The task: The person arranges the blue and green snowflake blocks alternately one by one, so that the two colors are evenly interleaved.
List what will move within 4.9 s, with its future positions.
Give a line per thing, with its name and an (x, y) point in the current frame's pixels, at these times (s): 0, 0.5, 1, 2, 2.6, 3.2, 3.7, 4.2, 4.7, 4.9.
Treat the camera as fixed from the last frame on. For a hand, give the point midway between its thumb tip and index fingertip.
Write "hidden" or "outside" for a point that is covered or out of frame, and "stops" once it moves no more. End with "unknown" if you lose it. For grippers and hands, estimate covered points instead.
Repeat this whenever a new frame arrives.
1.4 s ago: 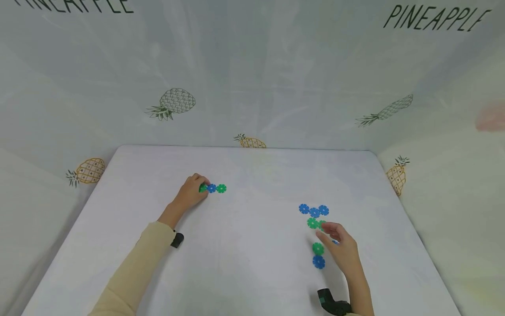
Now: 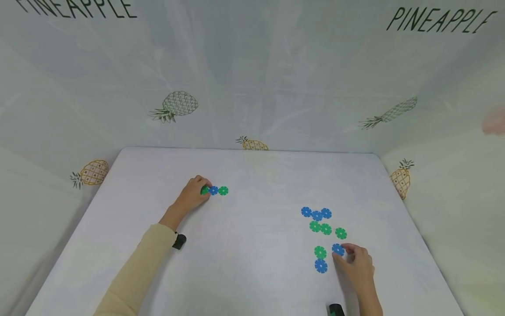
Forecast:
blue snowflake block: (338, 250) (338, 250) (338, 250) (338, 250) (338, 250) (338, 250) (338, 250) (324, 238) (289, 221) (279, 216)
left hand: (210, 192) (210, 192) (212, 190) (222, 192) stops
right hand: (344, 254) (344, 254) (344, 254) (345, 254) (345, 255) (344, 255) (345, 253) (328, 240) (293, 223) (282, 218)

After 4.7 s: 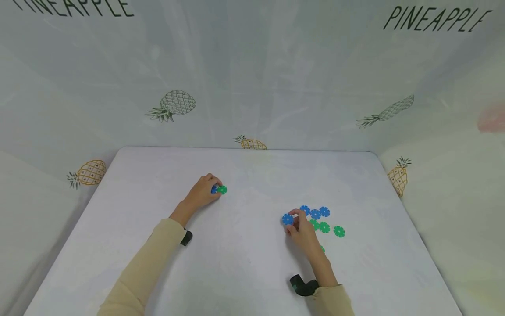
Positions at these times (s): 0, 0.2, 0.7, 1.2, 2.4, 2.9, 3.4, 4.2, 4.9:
blue snowflake block: (288, 219) (277, 215) (255, 205) (241, 197) (232, 190) stops
right hand: (291, 222) (281, 217) (259, 206) (243, 198) (234, 192) stops

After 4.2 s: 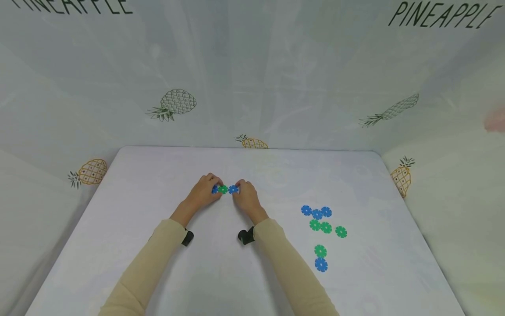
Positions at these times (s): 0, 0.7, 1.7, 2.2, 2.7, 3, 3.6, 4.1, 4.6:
right hand: (235, 191) (235, 190) (235, 190) (234, 192) (238, 197) (251, 206) (292, 224) (321, 241) (329, 260)

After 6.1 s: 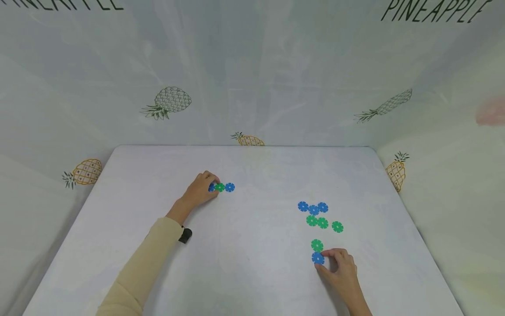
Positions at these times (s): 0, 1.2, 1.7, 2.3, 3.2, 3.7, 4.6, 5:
blue snowflake block: (318, 258) (318, 258) (318, 258) (318, 258) (318, 258) (313, 254) (267, 210) (256, 199)
left hand: (218, 189) (228, 188) stops
right hand: (324, 265) (324, 265) (324, 264) (323, 264) (324, 264) (317, 259) (270, 212) (259, 201)

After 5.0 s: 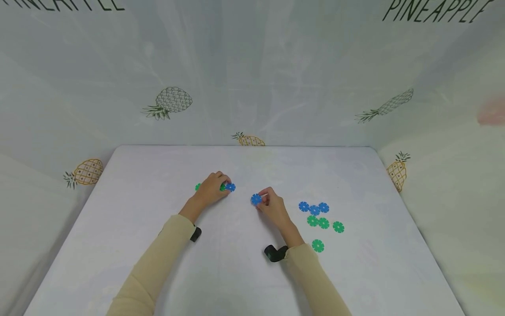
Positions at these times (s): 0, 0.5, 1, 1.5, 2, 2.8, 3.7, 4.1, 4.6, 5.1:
blue snowflake block: (256, 199) (246, 190) (243, 188) (243, 189) (243, 189) (244, 192) stops
green snowflake block: (318, 246) (318, 246) (318, 246) (318, 246) (318, 246) (318, 246) (318, 246) (318, 246) (316, 244) (283, 222)
right hand: (260, 201) (249, 192) (246, 189) (246, 189) (243, 192) (245, 194) (314, 245) (324, 255) (324, 251) (291, 224)

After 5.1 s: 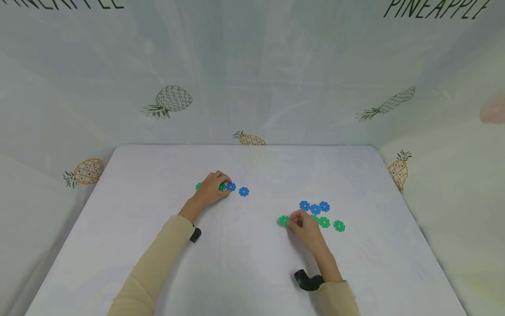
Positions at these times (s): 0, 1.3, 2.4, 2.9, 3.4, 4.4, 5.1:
green snowflake block: (284, 221) (240, 186) stops
right hand: (292, 223) (244, 186) (244, 186) (243, 187) (242, 188) (244, 188) (246, 202)

